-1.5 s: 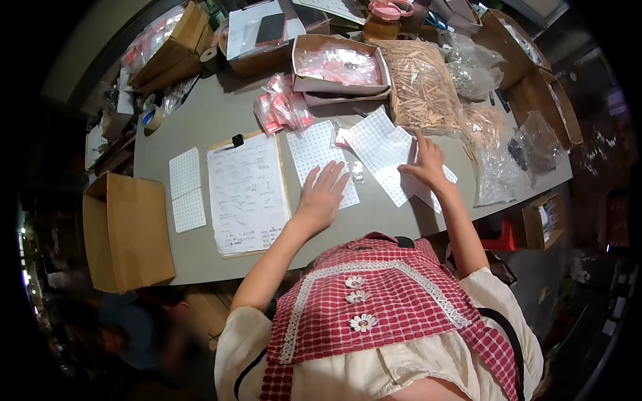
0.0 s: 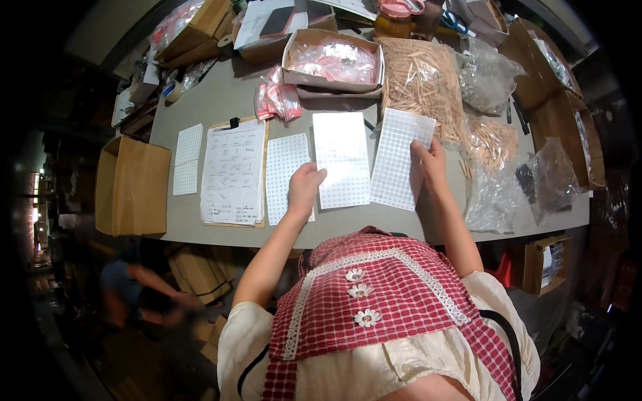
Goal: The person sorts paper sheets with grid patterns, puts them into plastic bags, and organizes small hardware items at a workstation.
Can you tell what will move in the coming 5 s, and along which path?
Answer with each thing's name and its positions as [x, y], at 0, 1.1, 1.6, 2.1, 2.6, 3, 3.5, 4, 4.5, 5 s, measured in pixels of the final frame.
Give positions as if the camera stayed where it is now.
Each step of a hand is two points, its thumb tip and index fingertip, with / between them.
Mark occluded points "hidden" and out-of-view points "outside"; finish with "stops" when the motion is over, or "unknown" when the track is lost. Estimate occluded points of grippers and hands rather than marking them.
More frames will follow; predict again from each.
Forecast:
left hand: [325, 173]/[325, 168] [316, 226]/[320, 208] [319, 215]/[320, 197] [319, 204]/[320, 187] [318, 193]/[318, 177] [318, 187]/[319, 175] stops
right hand: [412, 143]/[413, 134] [415, 211]/[426, 191] stops

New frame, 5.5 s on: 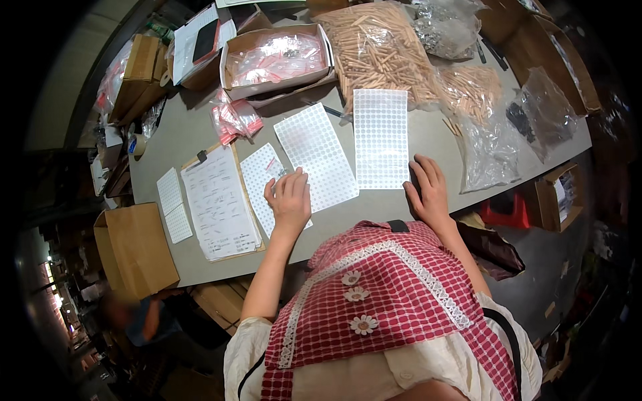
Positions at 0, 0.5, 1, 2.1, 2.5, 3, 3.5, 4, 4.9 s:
left hand: [305, 188]/[305, 177] [306, 188]/[305, 177] [308, 186]/[307, 176] [315, 180]/[310, 170] [316, 178]/[310, 169] [314, 179]/[310, 170] [315, 177]/[313, 164] [306, 219]/[312, 206] [302, 208]/[307, 194]
right hand: [409, 184]/[414, 163] [410, 184]/[414, 163] [412, 183]/[415, 162] [417, 166]/[421, 145] [416, 167]/[420, 145] [416, 167]/[421, 147] [419, 174]/[422, 154] [414, 182]/[417, 162] [412, 181]/[415, 163]

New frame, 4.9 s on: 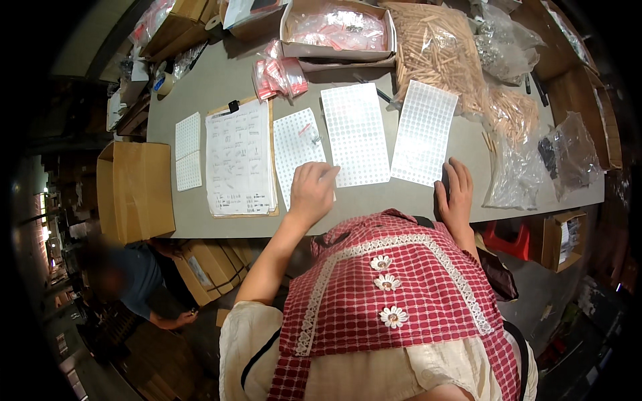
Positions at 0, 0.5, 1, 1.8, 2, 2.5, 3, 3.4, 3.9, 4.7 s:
white grid sticker sheet: [423, 132] [423, 132] [423, 132] [423, 132] [414, 131] [417, 132] [432, 126] [435, 131] [448, 127] [453, 129]
left hand: [327, 181]/[336, 168] [326, 168]/[335, 155] [326, 162]/[334, 151] [326, 155]/[334, 141] [326, 155]/[335, 141] [324, 154]/[334, 140] [356, 140]/[372, 141] [372, 162]/[386, 167] [351, 166]/[336, 144] [337, 163]/[329, 141]
right hand: [440, 183]/[447, 166] [440, 184]/[447, 166] [440, 184]/[447, 166] [444, 152]/[451, 138] [432, 135]/[441, 122] [437, 122]/[439, 118] [459, 118]/[456, 108] [463, 124]/[457, 114] [471, 129]/[467, 121] [475, 133]/[472, 125]

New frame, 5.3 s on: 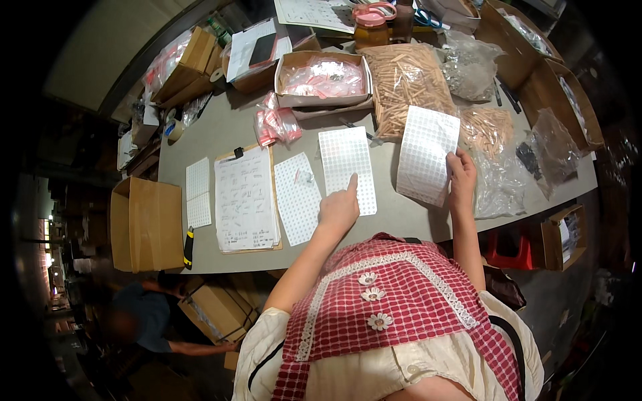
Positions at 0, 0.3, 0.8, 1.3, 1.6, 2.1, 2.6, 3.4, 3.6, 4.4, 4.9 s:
white grid sticker sheet: [427, 155] [425, 158] [425, 159] [423, 162] [419, 163] [406, 162] [393, 152] [371, 181] [358, 169] [239, 196] [232, 202]
left hand: [352, 198]/[351, 175] [355, 197]/[356, 174] [358, 202]/[363, 174] [368, 194]/[360, 178] [388, 197]/[392, 192] [393, 198]/[398, 201] [388, 188]/[396, 188] [374, 190]/[383, 188] [365, 195]/[370, 194] [226, 204]/[234, 197] [230, 219]/[236, 213]
right hand: [450, 155]/[447, 150] [448, 156]/[445, 150] [447, 158]/[444, 152] [446, 158]/[440, 152] [441, 158]/[435, 153] [435, 158]/[436, 149] [403, 192]/[405, 184] [393, 196]/[395, 184] [384, 196]/[385, 187] [319, 172]/[316, 163] [315, 168]/[310, 162]

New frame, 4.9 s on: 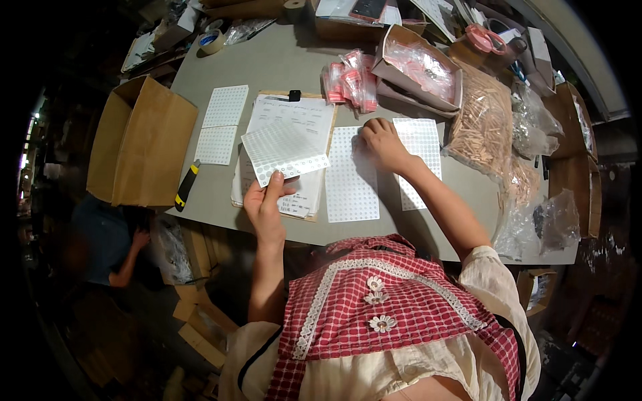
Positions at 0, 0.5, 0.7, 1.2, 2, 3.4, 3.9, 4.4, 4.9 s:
white grid sticker sheet: [283, 152] [287, 156] [289, 162] [301, 175] [307, 172] [367, 181] [383, 178] [372, 183] [374, 182]
white grid sticker sheet: [419, 163] [423, 165] [424, 168] [430, 179] stops
left hand: [276, 172]/[282, 167] [282, 177]/[282, 170] [289, 191]/[286, 181] [299, 206]/[297, 195] [309, 197]/[306, 189] [372, 212]/[375, 205] [367, 197]/[371, 201] [359, 201]/[362, 190] [360, 201]/[362, 191]
right hand: [370, 147]/[367, 139] [411, 175]/[410, 159] [427, 192]/[430, 178] [429, 198]/[431, 183] [414, 209]/[411, 184] [387, 215]/[388, 207] [371, 246]/[369, 238] [388, 210]/[392, 200] [382, 217]/[385, 212]

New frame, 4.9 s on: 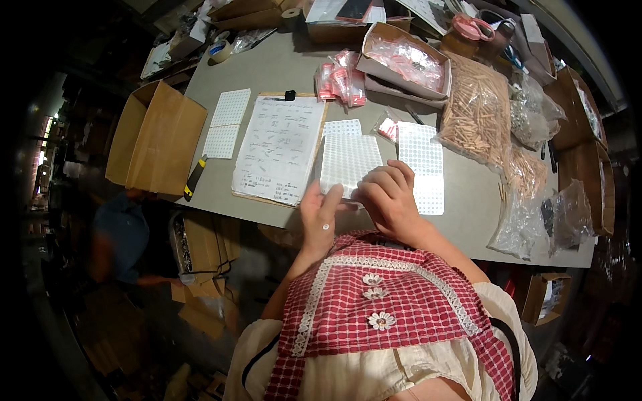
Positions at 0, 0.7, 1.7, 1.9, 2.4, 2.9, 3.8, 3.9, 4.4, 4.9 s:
white grid sticker sheet: [351, 165] [343, 161] [335, 166] [334, 164] [338, 155] [336, 163] [338, 149] [338, 149] [339, 159] [331, 191]
left hand: [338, 185]/[342, 176] [330, 174]/[335, 168] [345, 190]/[337, 171] [344, 181]/[338, 162] [348, 176]/[344, 161] [344, 181]/[340, 161] [346, 162]/[349, 154] [348, 163]/[353, 156] [342, 178]/[344, 163] [324, 224]/[324, 212]
right hand: [361, 201]/[362, 194] [361, 196]/[361, 182] [361, 194]/[365, 186] [358, 206]/[360, 199] [341, 221]/[341, 212] [368, 183]/[368, 174] [335, 234]/[330, 225] [336, 228]/[330, 219] [386, 162]/[376, 167] [380, 210]/[378, 198]

